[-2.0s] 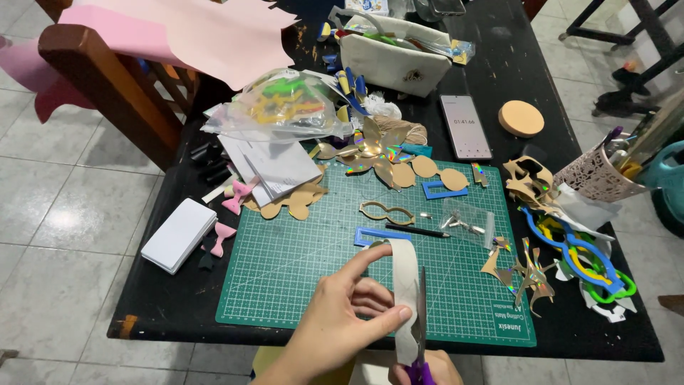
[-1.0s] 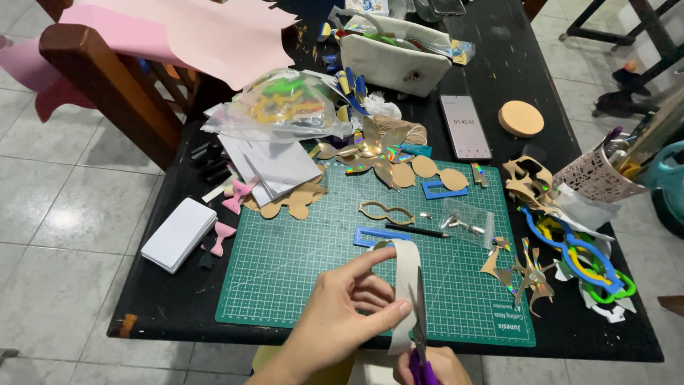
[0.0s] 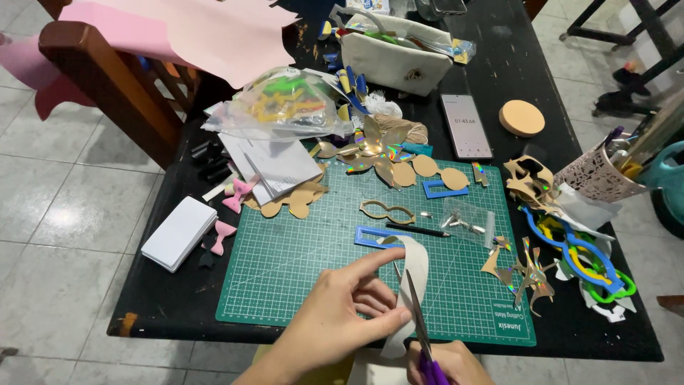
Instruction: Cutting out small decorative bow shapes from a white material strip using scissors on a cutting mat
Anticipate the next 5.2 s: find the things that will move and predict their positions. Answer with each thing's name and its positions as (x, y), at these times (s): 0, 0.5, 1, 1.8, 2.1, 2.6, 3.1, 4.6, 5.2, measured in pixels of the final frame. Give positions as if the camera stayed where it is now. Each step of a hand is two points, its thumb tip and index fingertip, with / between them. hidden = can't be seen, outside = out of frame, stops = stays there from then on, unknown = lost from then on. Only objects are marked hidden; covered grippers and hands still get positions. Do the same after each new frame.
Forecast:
white material strip with bow outline: (413, 290) (413, 290) (411, 293) (410, 296) (409, 297) (415, 304) (417, 306) (413, 296) (413, 294)
left hand: (405, 317)/(407, 253) (405, 319)/(409, 257) (406, 311)/(403, 253) (409, 314)/(405, 255) (409, 314)/(402, 264) (414, 299)/(413, 303) (417, 307)/(418, 303) (415, 304)/(405, 255) (415, 305)/(402, 252)
right hand: (408, 368)/(426, 384) (408, 375)/outside (412, 369)/outside (393, 376)/outside (396, 377)/outside (401, 353)/outside (411, 344)/(403, 379) (399, 373)/(412, 383) (399, 371)/(405, 379)

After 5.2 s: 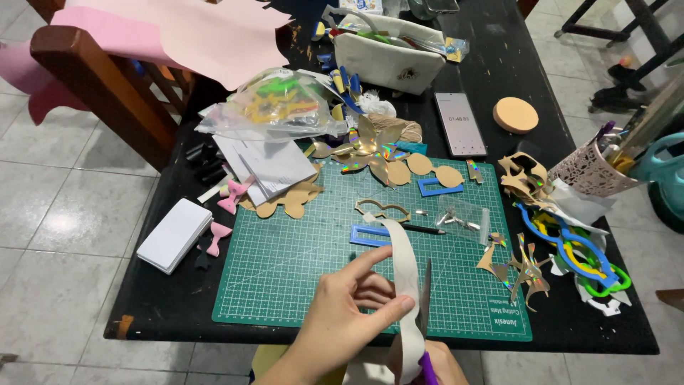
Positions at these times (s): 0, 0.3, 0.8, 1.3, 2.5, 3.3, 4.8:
purple-handled scissors: (423, 335) (423, 335) (420, 336) (422, 335) (423, 335) (423, 337) (415, 347)
left hand: (409, 303)/(396, 250) (407, 303)/(395, 248) (404, 302)/(405, 247) (407, 306)/(407, 246) (404, 318)/(409, 252) (403, 305)/(384, 295) (410, 304)/(403, 313)
right hand: (395, 368)/(402, 377) (404, 366)/(410, 375) (397, 375)/outside (402, 371)/(415, 381) (407, 368)/(428, 381) (410, 362)/(427, 383) (400, 376)/(410, 384)

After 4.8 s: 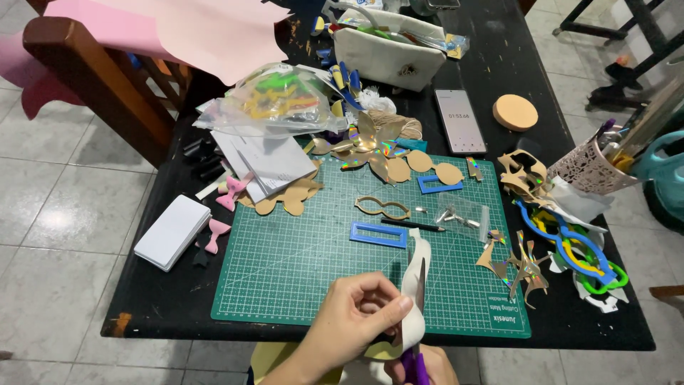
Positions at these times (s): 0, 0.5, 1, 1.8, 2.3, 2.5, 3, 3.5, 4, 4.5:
purple-handled scissors: (415, 344) (417, 346) (422, 343) (422, 341) (423, 338) (422, 334) stops
left hand: (411, 301)/(404, 311) (417, 287)/(411, 285) (416, 291)/(417, 295) (413, 291)/(408, 306) (412, 295)/(402, 308) (412, 295)/(399, 310) (409, 289)/(399, 301) (408, 294)/(395, 302) (404, 290)/(406, 259) (406, 299)/(401, 244)
right hand: (400, 373)/(409, 382) (395, 376)/outside (407, 374)/(407, 376) (408, 376)/(408, 377) (412, 373)/(406, 376) (414, 378)/(411, 382) (412, 379)/(406, 376) (415, 379)/(413, 381) (409, 375)/(419, 380) (422, 383)/(403, 371)

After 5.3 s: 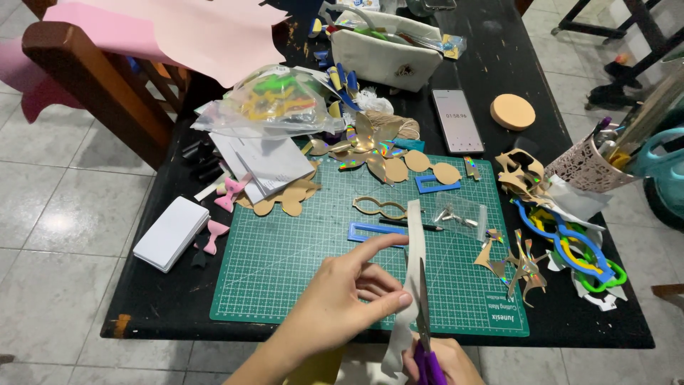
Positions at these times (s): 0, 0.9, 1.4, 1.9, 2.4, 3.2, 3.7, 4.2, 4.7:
purple-handled scissors: (424, 330) (426, 331) (426, 332) (427, 332) (421, 329) (418, 330) (425, 324) (426, 318) (452, 285)
white material strip with bow outline: (411, 291) (420, 290) (420, 293) (418, 291) (411, 295) (411, 299) (409, 300) (393, 300) (393, 307)
left hand: (407, 300)/(411, 243) (409, 313)/(421, 254) (407, 314)/(422, 256) (408, 312)/(415, 262) (409, 296)/(404, 303) (410, 296)/(407, 305) (409, 292)/(404, 299) (403, 291)/(394, 298) (409, 302)/(397, 304)
right hand: (410, 367)/(423, 380) (412, 366)/(427, 376) (413, 364)/(432, 378) (418, 363)/(435, 380) (413, 380)/(421, 382) (405, 376)/(411, 379) (420, 377)/(425, 372) (415, 369)/(427, 364) (417, 320)/(422, 322)

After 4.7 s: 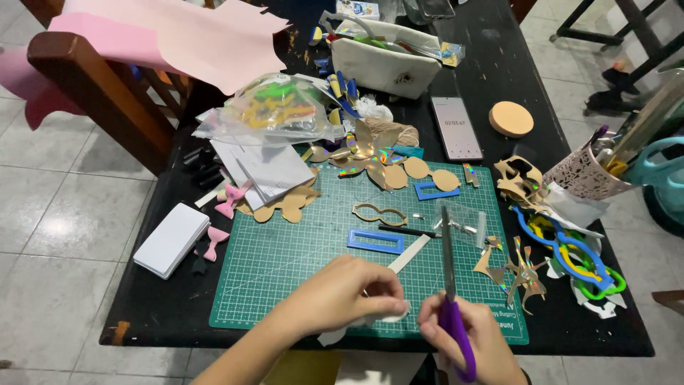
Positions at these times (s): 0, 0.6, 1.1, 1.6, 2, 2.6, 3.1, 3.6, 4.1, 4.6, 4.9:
purple-handled scissors: (450, 292) (438, 262) (430, 258) (438, 292) (411, 344) (405, 335) (407, 337) (408, 338) stops
white material strip with bow outline: (391, 314) (390, 285) (380, 268) (383, 269) (379, 264) (393, 258) (396, 263) (396, 269) (397, 283) stops
left hand: (407, 310)/(395, 312) (394, 266)/(382, 270) (380, 278)/(381, 282) (383, 279)/(382, 282) (379, 278)/(380, 275) (395, 294)/(395, 295) (398, 297)/(396, 297) (400, 296)/(393, 298) (404, 299)/(393, 300) (404, 301)/(394, 302) (404, 300)/(400, 295)
right hand: (415, 327)/(420, 329) (400, 293)/(400, 297) (394, 287)/(392, 283) (415, 311)/(417, 296) (408, 370)/(404, 366) (386, 377)/(397, 366) (387, 378)/(400, 370) (384, 377)/(399, 374) (398, 379)/(400, 377) (398, 373)/(402, 379) (397, 378)/(404, 382)

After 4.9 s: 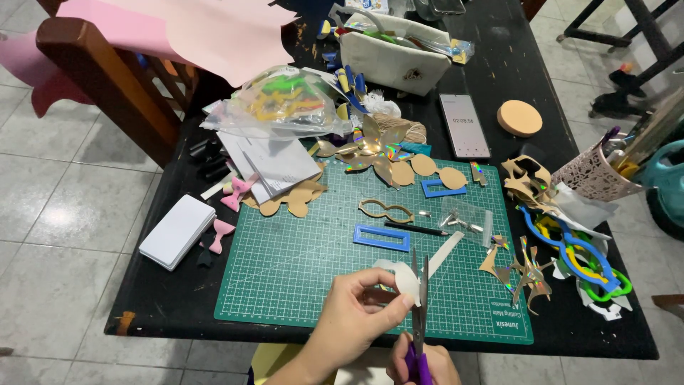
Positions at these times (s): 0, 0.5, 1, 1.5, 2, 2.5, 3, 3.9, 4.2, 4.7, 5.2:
white material strip with bow outline: (404, 279) (404, 271) (405, 273) (401, 248) (404, 250) (406, 258) (411, 259) (411, 268) (416, 266) (419, 267) (422, 268)
left hand: (411, 298)/(406, 293) (413, 289)/(410, 292) (413, 290)/(409, 293) (412, 285)/(399, 242) (413, 291)/(396, 237) (412, 292)/(395, 237) (415, 298)/(404, 242) (410, 305)/(406, 246) (411, 311)/(413, 246) (411, 313)/(417, 248) (409, 314)/(418, 250)
right hand: (403, 376)/(408, 380) (405, 379)/(408, 375) (407, 381)/(411, 376) (410, 380)/(413, 377) (415, 375)/(409, 370) (413, 378)/(414, 375) (423, 378)/(414, 373) (414, 376)/(425, 383) (406, 372)/(425, 376) (416, 376)/(430, 381) (411, 374)/(424, 372)

